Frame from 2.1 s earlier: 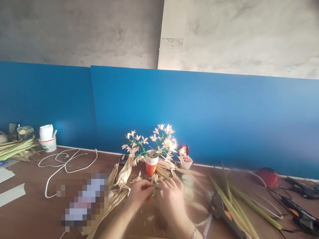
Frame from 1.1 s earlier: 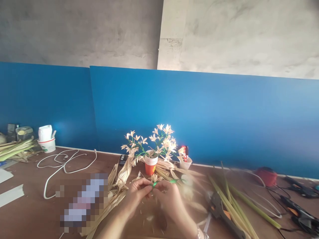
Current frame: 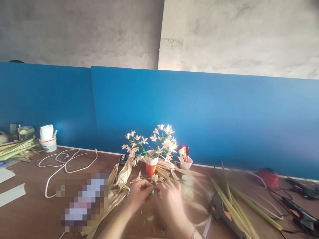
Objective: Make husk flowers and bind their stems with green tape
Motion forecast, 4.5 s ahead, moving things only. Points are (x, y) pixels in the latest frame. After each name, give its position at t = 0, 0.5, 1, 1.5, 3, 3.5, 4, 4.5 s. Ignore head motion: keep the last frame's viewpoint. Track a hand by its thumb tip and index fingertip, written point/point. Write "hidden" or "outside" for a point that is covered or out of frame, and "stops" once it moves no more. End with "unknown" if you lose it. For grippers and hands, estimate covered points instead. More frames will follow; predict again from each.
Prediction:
left hand: (156, 186)/(153, 191) (154, 187)/(155, 186) (155, 185)/(153, 189) (154, 185)/(154, 189) (154, 183)/(153, 187) (156, 185)/(153, 193) (154, 186)/(153, 183) (155, 186)/(155, 187)

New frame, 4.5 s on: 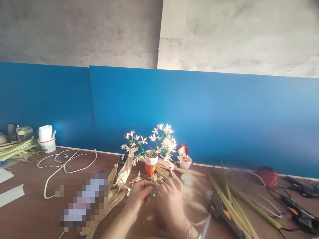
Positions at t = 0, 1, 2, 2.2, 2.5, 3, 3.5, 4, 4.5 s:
right hand: (160, 186)/(158, 195) (157, 187)/(154, 194) (154, 190)/(153, 195) (153, 188)/(151, 193) (152, 188)/(151, 195) (156, 191)/(154, 191) (159, 187)/(156, 194) stops

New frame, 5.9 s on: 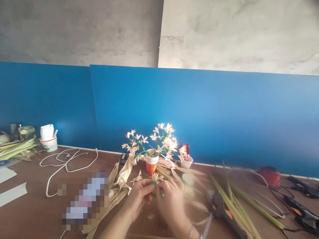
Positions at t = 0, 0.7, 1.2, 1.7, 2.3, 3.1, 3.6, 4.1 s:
right hand: (160, 185)/(159, 192) (153, 188)/(153, 195) (153, 188)/(153, 196) (153, 189)/(152, 196) (152, 188)/(153, 194) (152, 187)/(151, 194) (151, 190)/(151, 197) (157, 189)/(153, 195)

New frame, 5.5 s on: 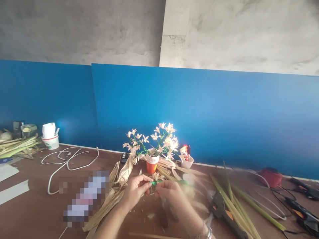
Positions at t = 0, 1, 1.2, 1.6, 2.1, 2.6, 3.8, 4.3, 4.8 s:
strip of green floral tape: (156, 183) (153, 191) (155, 192) (155, 196) (155, 191) (156, 194) (155, 191) stops
left hand: (153, 183)/(153, 182) (155, 181)/(153, 188) (156, 183)/(154, 188) (157, 184)/(155, 189) (158, 185)/(155, 189) (159, 186)/(156, 191) (157, 184)/(155, 188) stops
right hand: (156, 188)/(156, 194) (158, 186)/(155, 190) (160, 184)/(159, 190) (161, 184)/(160, 190) (162, 186)/(161, 193) (164, 188)/(162, 192) (161, 184)/(157, 187) stops

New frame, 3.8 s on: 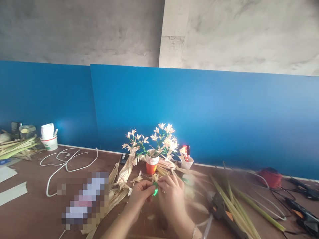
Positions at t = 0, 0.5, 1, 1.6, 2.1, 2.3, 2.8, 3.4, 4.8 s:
strip of green floral tape: (155, 192) (155, 194) (155, 193) (154, 192) (155, 188) (156, 187) (156, 186) (173, 186) (172, 185)
right hand: (161, 185)/(156, 188) (160, 184)/(156, 189) (160, 184)/(157, 189) (158, 187)/(156, 194) (152, 195)/(154, 199) (153, 194)/(153, 200) (152, 195)/(152, 199) (151, 195)/(151, 202) (151, 193)/(150, 206)

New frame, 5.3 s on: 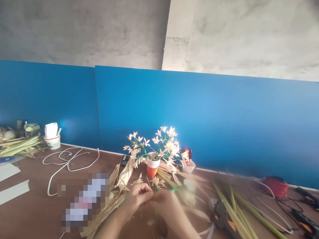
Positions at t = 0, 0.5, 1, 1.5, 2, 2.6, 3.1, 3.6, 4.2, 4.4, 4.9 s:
strip of green floral tape: (175, 190) (176, 189) (155, 193) (172, 190) (172, 191) (168, 191) (163, 187) (164, 186) (163, 187) (166, 184) (165, 182)
left hand: (155, 191)/(151, 198) (154, 192)/(153, 195) (155, 188)/(153, 193) (153, 189)/(152, 195) (152, 189)/(151, 192) (153, 189)/(150, 195) (152, 188)/(148, 195) (155, 191)/(151, 198) (152, 184)/(150, 185) (157, 187)/(156, 194) (156, 187)/(155, 191)

